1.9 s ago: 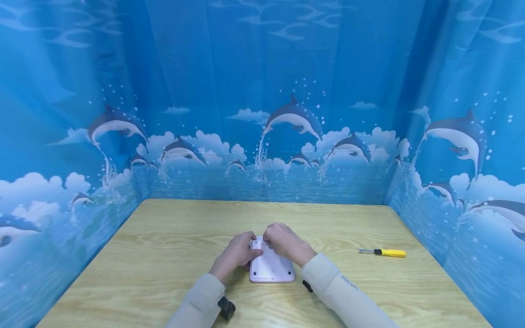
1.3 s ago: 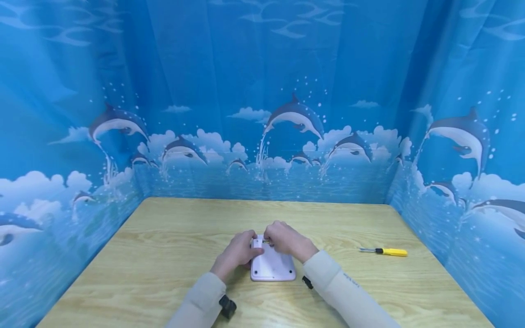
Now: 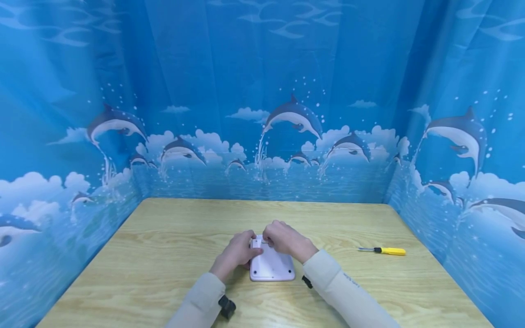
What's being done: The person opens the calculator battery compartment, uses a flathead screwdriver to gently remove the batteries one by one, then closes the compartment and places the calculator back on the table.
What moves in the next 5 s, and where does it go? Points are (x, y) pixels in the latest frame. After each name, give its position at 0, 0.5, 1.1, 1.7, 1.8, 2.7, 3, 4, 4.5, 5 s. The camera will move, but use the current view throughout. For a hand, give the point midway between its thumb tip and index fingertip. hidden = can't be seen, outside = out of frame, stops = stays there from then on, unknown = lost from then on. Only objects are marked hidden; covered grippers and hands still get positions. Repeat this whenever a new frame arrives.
small white battery cover: (267, 240) (268, 240) (271, 237) (279, 231) (281, 231) (295, 229) (299, 229) (313, 231) (318, 229) (322, 227)
right hand: (267, 243) (266, 242) (270, 237) (277, 234) (279, 234) (296, 234) (300, 234) (312, 234) (316, 232) (321, 229)

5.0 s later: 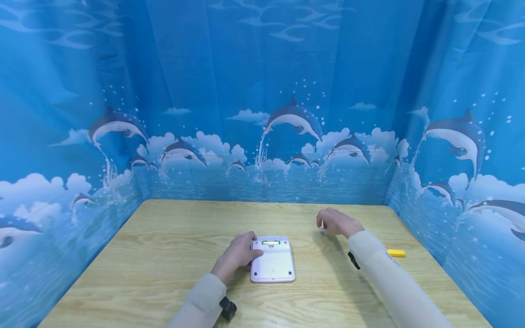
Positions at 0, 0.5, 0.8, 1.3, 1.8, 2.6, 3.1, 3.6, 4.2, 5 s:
small white battery cover: (322, 229) (327, 228) (328, 228) (329, 228) (331, 228) (336, 231) (334, 226) stops
right hand: (321, 230) (325, 229) (326, 229) (327, 230) (327, 230) (335, 230) (334, 225) (335, 225) (335, 229) (330, 221)

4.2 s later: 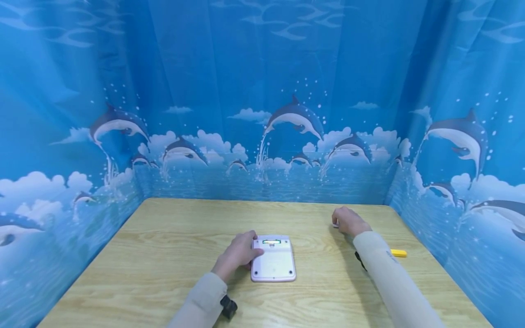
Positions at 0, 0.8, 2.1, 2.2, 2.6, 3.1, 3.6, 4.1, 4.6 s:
yellow-handled flathead screwdriver: (398, 253) (398, 253) (398, 253) (398, 253) (398, 253) (398, 253) (385, 252) (380, 249) (354, 236)
right hand: (336, 229) (331, 220) (327, 224) (332, 225) (353, 232) (372, 240) (382, 249) (379, 248) (351, 239)

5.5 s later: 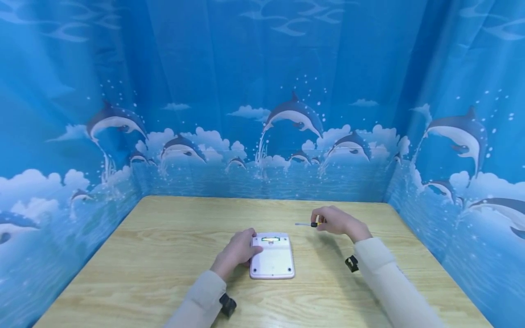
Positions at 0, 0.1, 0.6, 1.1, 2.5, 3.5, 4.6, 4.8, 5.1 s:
yellow-handled flathead screwdriver: (317, 224) (316, 225) (307, 223) (302, 225) (293, 227) stops
right hand: (314, 227) (312, 228) (302, 226) (298, 228) (292, 229) (286, 225) stops

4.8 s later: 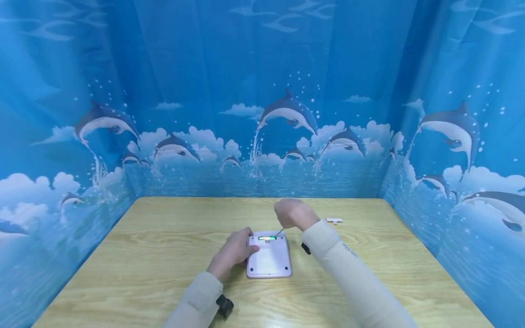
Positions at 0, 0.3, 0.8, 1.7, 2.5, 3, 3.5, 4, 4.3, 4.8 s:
right hand: (281, 221) (284, 224) (290, 227) (292, 230) (293, 231) (293, 230) (291, 229) (289, 228) (289, 228) (284, 224)

